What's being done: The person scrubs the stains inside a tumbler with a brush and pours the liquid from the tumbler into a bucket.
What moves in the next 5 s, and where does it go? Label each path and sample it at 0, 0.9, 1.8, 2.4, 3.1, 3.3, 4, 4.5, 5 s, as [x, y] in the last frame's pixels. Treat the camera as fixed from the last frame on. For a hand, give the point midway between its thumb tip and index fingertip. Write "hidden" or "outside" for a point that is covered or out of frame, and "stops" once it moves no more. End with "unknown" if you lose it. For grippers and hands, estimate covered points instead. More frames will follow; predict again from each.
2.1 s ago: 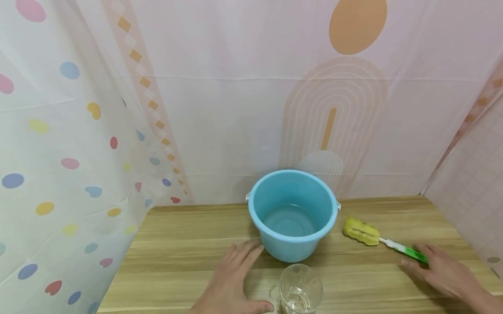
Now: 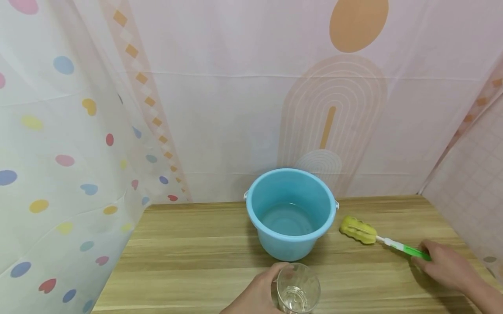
yellow sponge brush with green and white handle: [387, 242] [387, 241] [391, 238] [398, 233] [405, 226] [405, 225] [394, 231] [379, 245] [364, 258]
right hand: [400, 255] [397, 255] [399, 254] [411, 250] [416, 244] [415, 242] [405, 245] [393, 251] [385, 258]

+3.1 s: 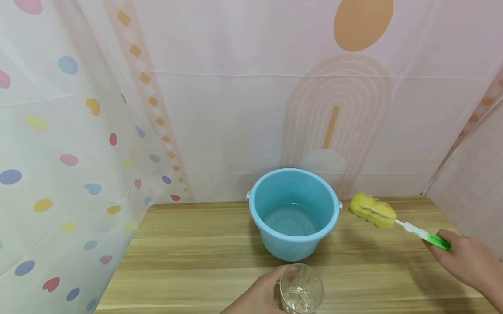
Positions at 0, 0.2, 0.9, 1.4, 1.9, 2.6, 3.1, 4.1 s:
yellow sponge brush with green and white handle: [409, 227] [409, 225] [398, 231] [383, 246] [368, 258] [351, 266] [338, 265] [315, 273]
right hand: [421, 245] [420, 243] [409, 246] [397, 251] [390, 259] [379, 258] [368, 245] [329, 241]

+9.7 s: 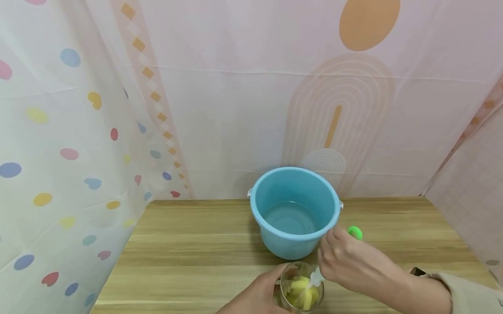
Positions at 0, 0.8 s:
yellow sponge brush with green and white handle: [317, 277] [299, 278]
right hand: [334, 245] [303, 245]

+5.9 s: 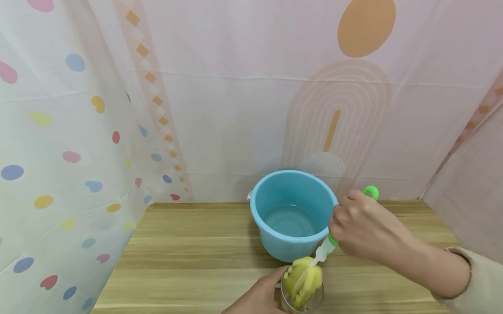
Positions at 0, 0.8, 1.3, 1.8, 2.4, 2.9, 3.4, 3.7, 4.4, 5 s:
yellow sponge brush with green and white handle: [321, 254] [340, 252] [333, 261] [326, 252] [344, 248] [359, 250] [366, 253] [370, 256] [376, 255] [385, 255]
right hand: [344, 223] [365, 224] [354, 227] [350, 222] [370, 226] [387, 233] [395, 239] [399, 245] [398, 252] [401, 260]

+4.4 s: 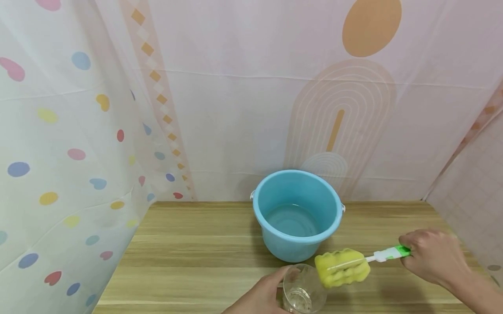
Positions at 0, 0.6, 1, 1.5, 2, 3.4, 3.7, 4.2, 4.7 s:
yellow sponge brush with green and white handle: [380, 256] [388, 256] [396, 248] [402, 241] [397, 241] [391, 247] stops
right hand: [401, 254] [405, 261] [406, 254] [418, 252] [414, 255] [401, 258] [397, 257] [395, 253] [383, 235]

